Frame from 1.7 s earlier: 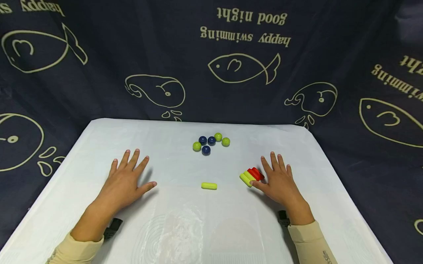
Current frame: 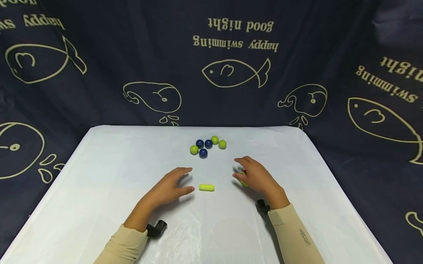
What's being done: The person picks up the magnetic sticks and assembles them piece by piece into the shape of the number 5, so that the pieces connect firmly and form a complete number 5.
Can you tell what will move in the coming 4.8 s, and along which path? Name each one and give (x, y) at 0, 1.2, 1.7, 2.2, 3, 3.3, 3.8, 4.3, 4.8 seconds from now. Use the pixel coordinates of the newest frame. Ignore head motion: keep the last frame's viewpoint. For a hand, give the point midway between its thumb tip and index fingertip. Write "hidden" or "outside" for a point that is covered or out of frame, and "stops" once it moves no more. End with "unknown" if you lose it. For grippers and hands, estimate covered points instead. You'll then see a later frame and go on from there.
yellow-green magnetic stick: (207, 188) (207, 188) (206, 187) (200, 180) (203, 180) stops
dark blue magnetic ball: (203, 153) (203, 153) (207, 158) (216, 171) (216, 180) stops
left hand: (193, 180) (207, 189) (205, 187) (199, 181) (202, 180) (199, 174) (197, 149) (195, 149) (190, 156)
right hand: (234, 168) (203, 155) (205, 159) (214, 173) (214, 182) stops

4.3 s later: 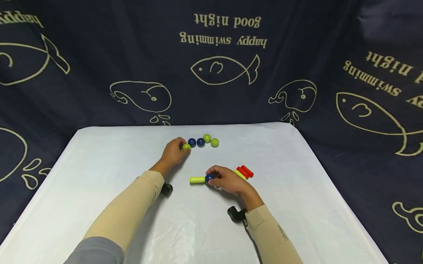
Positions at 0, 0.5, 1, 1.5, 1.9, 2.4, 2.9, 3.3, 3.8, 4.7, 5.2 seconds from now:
yellow-green magnetic stick: (198, 180) (197, 180) (197, 179) (197, 179) (197, 179) (197, 179) (197, 177) (198, 176) (198, 176) (198, 173) (198, 171)
green magnetic ball: (186, 148) (181, 156) (181, 173) (181, 179) (182, 179) (184, 179) (185, 179) (185, 177) (186, 177) (186, 173) (186, 171)
left hand: (187, 148) (182, 156) (181, 172) (181, 179) (183, 179) (183, 178) (183, 176) (181, 175) (183, 176) (185, 171) (184, 170)
right hand: (207, 180) (207, 180) (207, 179) (207, 179) (207, 179) (207, 178) (208, 176) (212, 172) (233, 171) (230, 178) (226, 181)

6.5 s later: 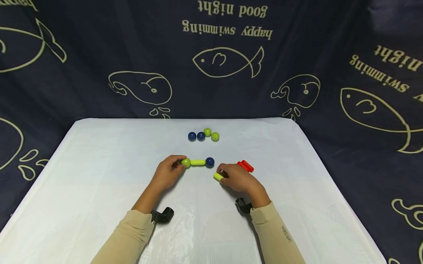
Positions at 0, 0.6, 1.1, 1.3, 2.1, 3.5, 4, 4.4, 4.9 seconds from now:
yellow-green magnetic stick: (219, 178) (206, 178) (193, 176) (190, 175) (186, 173) stops
right hand: (219, 179) (206, 177) (193, 175) (189, 174) (187, 172) (211, 148) (215, 135) stops

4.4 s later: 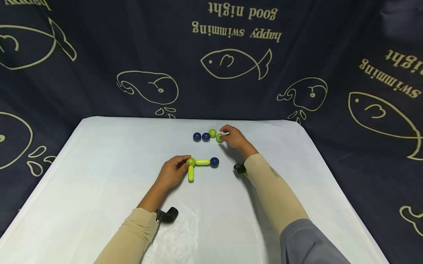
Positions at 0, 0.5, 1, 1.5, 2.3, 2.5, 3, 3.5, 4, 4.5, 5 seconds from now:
green magnetic ball: (220, 138) (220, 137) (222, 139) (222, 146) (207, 174) (202, 176) (192, 186) stops
right hand: (220, 134) (218, 135) (221, 137) (222, 145) (207, 173) (202, 177) (193, 187) (192, 187) (192, 186) (194, 186) (217, 171)

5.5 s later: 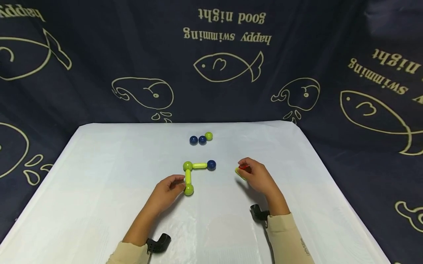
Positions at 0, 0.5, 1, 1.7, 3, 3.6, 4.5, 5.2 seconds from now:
yellow-green magnetic stick: (240, 173) (238, 174) (237, 176) (228, 181) (207, 187) (201, 188) stops
left hand: (184, 181) (184, 183) (188, 189) stops
right hand: (238, 169) (237, 175) (237, 178) (228, 183) (209, 188) (203, 189) (212, 153) (209, 134)

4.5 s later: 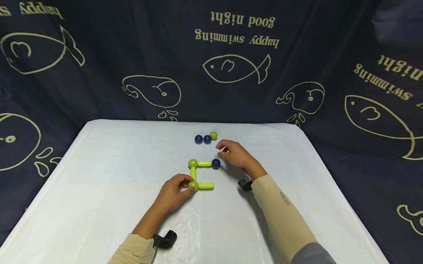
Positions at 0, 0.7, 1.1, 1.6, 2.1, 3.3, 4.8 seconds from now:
green magnetic ball: (213, 136) (213, 135) (213, 136) (214, 138) (217, 142) (219, 184) (219, 184)
right hand: (217, 152) (214, 133) (213, 135) (213, 138) (215, 142) (218, 186) (244, 173)

